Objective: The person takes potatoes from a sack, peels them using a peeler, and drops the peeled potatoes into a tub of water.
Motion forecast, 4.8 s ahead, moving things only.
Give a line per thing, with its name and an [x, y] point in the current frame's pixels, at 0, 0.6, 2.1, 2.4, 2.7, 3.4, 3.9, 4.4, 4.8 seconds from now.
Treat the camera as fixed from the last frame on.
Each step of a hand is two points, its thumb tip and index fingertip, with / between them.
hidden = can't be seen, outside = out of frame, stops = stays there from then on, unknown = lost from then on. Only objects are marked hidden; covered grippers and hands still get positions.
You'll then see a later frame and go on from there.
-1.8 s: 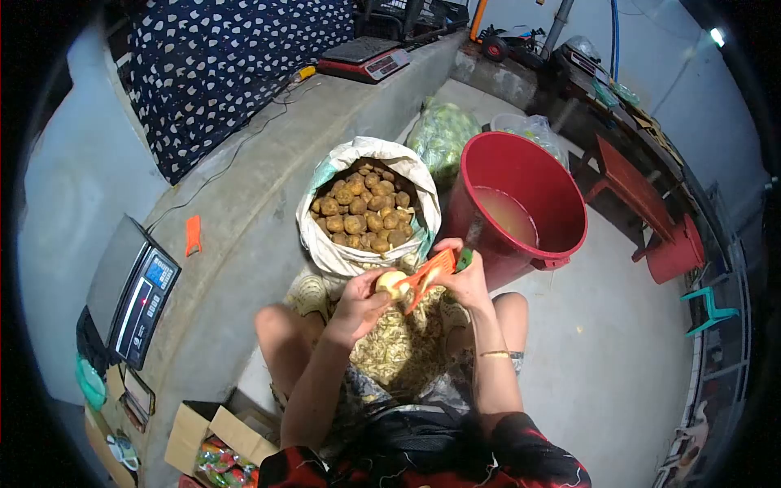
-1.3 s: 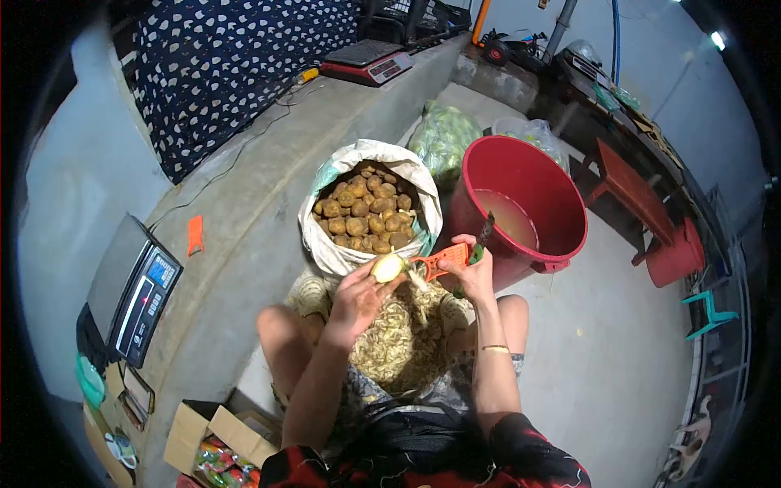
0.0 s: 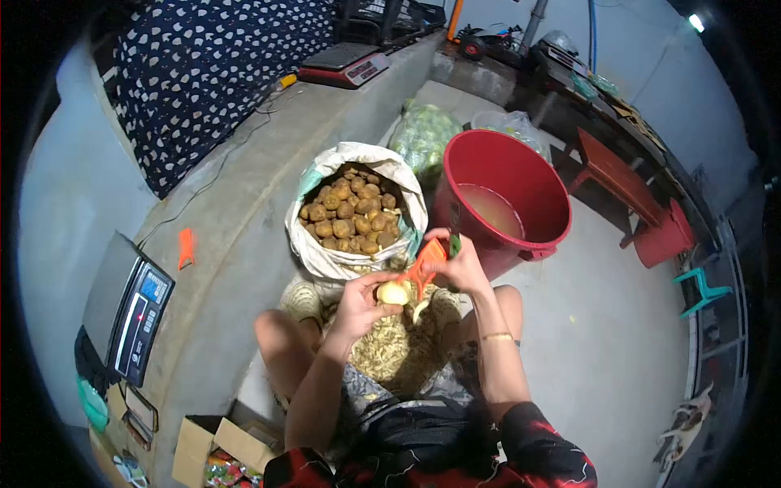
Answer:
orange peeler: [426, 262] [445, 252] [385, 290] [450, 262] [502, 259] [414, 266] [422, 259] [419, 265] [433, 248]
green-handled knife: [454, 243] [487, 238] [420, 270] [486, 246] [532, 247] [443, 248] [455, 240] [447, 243] [463, 227]
potato: [393, 293] [382, 278] [357, 257] [361, 263] [369, 265] [387, 287] [382, 289] [389, 293] [390, 291]
left hand: [399, 310]/[396, 278] [385, 290]/[381, 260] [353, 261]/[359, 249] [360, 268]/[359, 252] [371, 272]/[367, 251] [389, 301]/[386, 273] [383, 302]/[379, 273] [394, 310]/[388, 276] [391, 308]/[390, 277]
right hand: [421, 267]/[429, 243] [449, 247]/[461, 229] [383, 289]/[391, 265] [447, 261]/[459, 239] [503, 248]/[512, 228] [410, 269]/[421, 247] [418, 261]/[431, 237] [415, 265]/[423, 238] [433, 247]/[440, 228]

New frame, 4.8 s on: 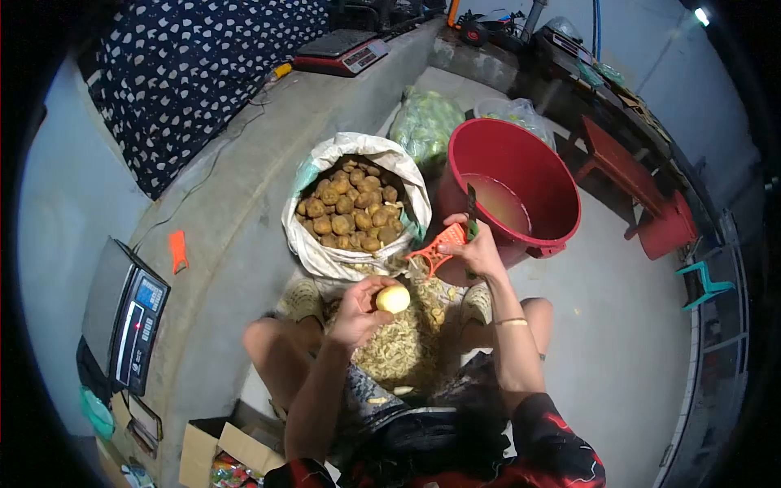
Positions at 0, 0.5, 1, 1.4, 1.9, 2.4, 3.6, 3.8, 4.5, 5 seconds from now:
orange peeler: [439, 249] [515, 259] [505, 276] [488, 262] [479, 271] [513, 254] [501, 249] [498, 251] [483, 247] [430, 260]
green-handled knife: [471, 227] [538, 239] [520, 253] [500, 245] [490, 251] [538, 240] [531, 233] [528, 236] [512, 234] [456, 248]
potato: [393, 299] [475, 194] hidden hidden hidden hidden hidden hidden hidden hidden
potato: hidden hidden hidden hidden hidden hidden hidden hidden [372, 192] [398, 272]
left hand: [394, 318]/[393, 283] [471, 193]/[474, 191] [419, 227]/[417, 223] [395, 212]/[390, 205] [383, 229]/[390, 222] [385, 227]/[382, 228] [385, 234]/[385, 230] [387, 236]/[384, 230] [359, 185]/[370, 179] [402, 280]/[398, 253]
right hand: [439, 249]/[446, 227] [511, 265]/[511, 237] [502, 278]/[502, 257] [486, 266]/[486, 249] [479, 269]/[480, 252] [511, 250]/[518, 235] [501, 243]/[511, 230] [500, 245]/[509, 233] [484, 247]/[497, 229] [426, 262]/[439, 245]

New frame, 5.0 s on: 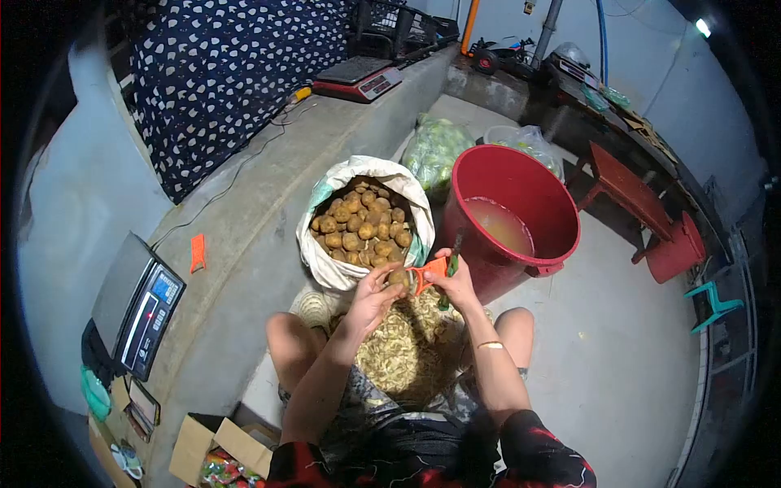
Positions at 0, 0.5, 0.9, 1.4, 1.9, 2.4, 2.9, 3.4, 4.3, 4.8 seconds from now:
green-handled knife: [453, 262] [456, 256] [450, 265] [450, 262] [449, 261] [453, 259] [463, 252] [465, 252] [451, 259] [456, 258]
potato: [398, 281] [391, 300] [395, 300] [393, 297] [393, 294] [397, 297] [391, 293] [390, 294] [398, 296] [390, 292]
left hand: [400, 288]/[399, 264] [391, 315]/[392, 286] [395, 314]/[393, 284] [395, 310]/[391, 279] [394, 305]/[388, 280] [398, 313]/[398, 284] [391, 307]/[391, 280] stops

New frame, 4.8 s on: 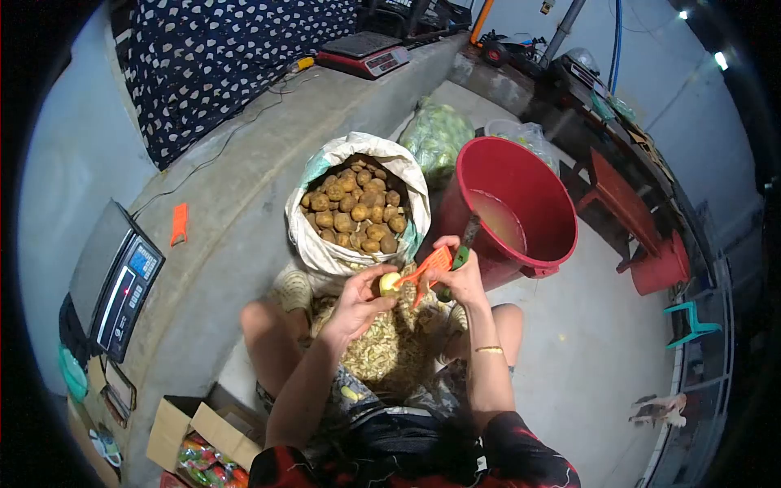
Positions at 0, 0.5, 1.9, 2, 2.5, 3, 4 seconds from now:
orange peeler: [427, 270] [386, 300] [435, 261] [433, 262] [428, 263] [439, 268] [447, 255]
green-handled knife: [461, 254] [405, 284] [470, 249] [469, 250] [461, 252] [472, 249] [483, 246]
potato: [388, 284] [378, 271] [385, 272] [376, 268] [378, 278] [399, 302] [393, 291]
left hand: [395, 301]/[394, 269] [381, 287]/[374, 258] [379, 278]/[387, 258] [371, 273]/[374, 252] [383, 288]/[378, 264] [401, 315]/[404, 289] [393, 298]/[392, 277]
right hand: [423, 272]/[438, 250] [402, 295]/[401, 271] [432, 261]/[448, 242] [431, 263]/[446, 244] [423, 265]/[437, 245] [434, 269]/[445, 247] [444, 253]/[459, 237]

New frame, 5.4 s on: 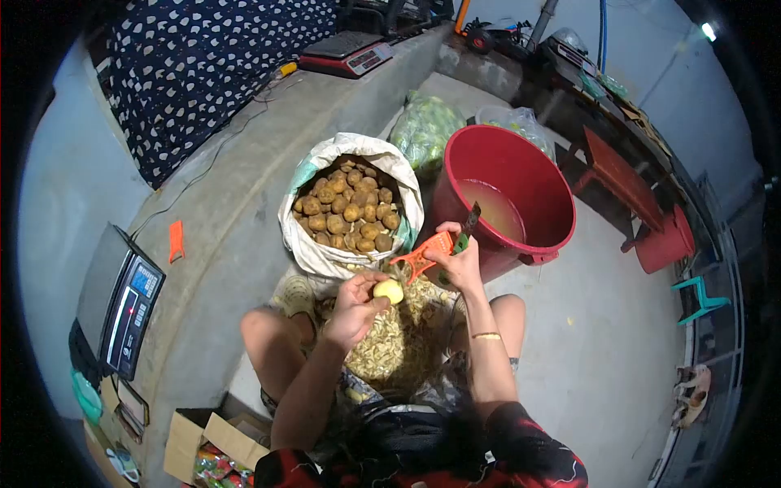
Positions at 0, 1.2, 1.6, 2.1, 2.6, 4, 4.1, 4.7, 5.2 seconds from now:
orange peeler: [425, 255] [424, 267] [429, 252] [432, 251] [538, 242] [510, 237] [508, 237] [472, 241] [420, 275]
green-handled knife: [463, 240] [463, 247] [470, 240] [473, 242] [563, 255] [538, 236] [536, 237] [505, 237] [451, 256]
potato: [388, 292] [384, 289] [386, 288] [388, 286] [460, 298] hidden hidden hidden hidden
potato: hidden hidden hidden hidden hidden hidden hidden [403, 203] [394, 291]
left hand: [389, 302]/[386, 279] [386, 294]/[384, 275] [382, 294]/[384, 277] [380, 286]/[389, 274] [464, 293]/[466, 290] [391, 193]/[388, 185] [390, 192]/[385, 184] [401, 209]/[404, 192] [394, 305]/[395, 273]
right hand: [424, 253]/[438, 234] [423, 263]/[436, 240] [432, 248]/[449, 230] [435, 248]/[454, 230] [547, 240]/[556, 235] [511, 230]/[525, 226] [510, 231]/[524, 226] [471, 243]/[492, 230] [418, 280]/[431, 256]

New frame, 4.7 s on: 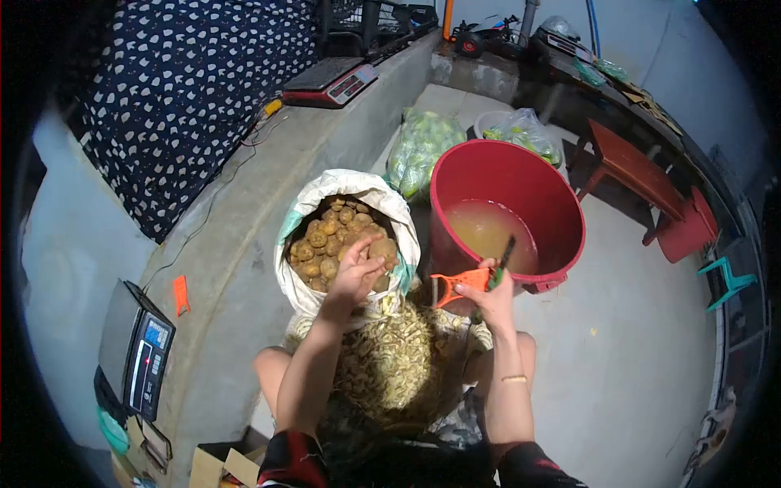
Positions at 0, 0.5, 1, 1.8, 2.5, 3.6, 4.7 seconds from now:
orange peeler: [460, 284] [400, 330] [410, 313] [416, 310] [410, 325] [415, 314] [414, 312]
green-handled knife: [497, 276] [432, 309] [442, 294] [452, 293] [444, 303] [452, 295] [450, 295]
potato: [382, 250] [374, 348] [365, 357] [374, 356] [369, 349] stops
left hand: [380, 258]/[383, 238] [374, 363]/[375, 330] [368, 373]/[368, 340] [373, 373]/[376, 340] [370, 368]/[369, 333] [368, 369]/[369, 333] [360, 359]/[368, 331]
right hand: [458, 287]/[482, 269] [397, 337]/[411, 308] [404, 314]/[419, 296] [412, 313]/[426, 288] [405, 332]/[416, 303] [410, 315]/[425, 292] [408, 316]/[421, 290]

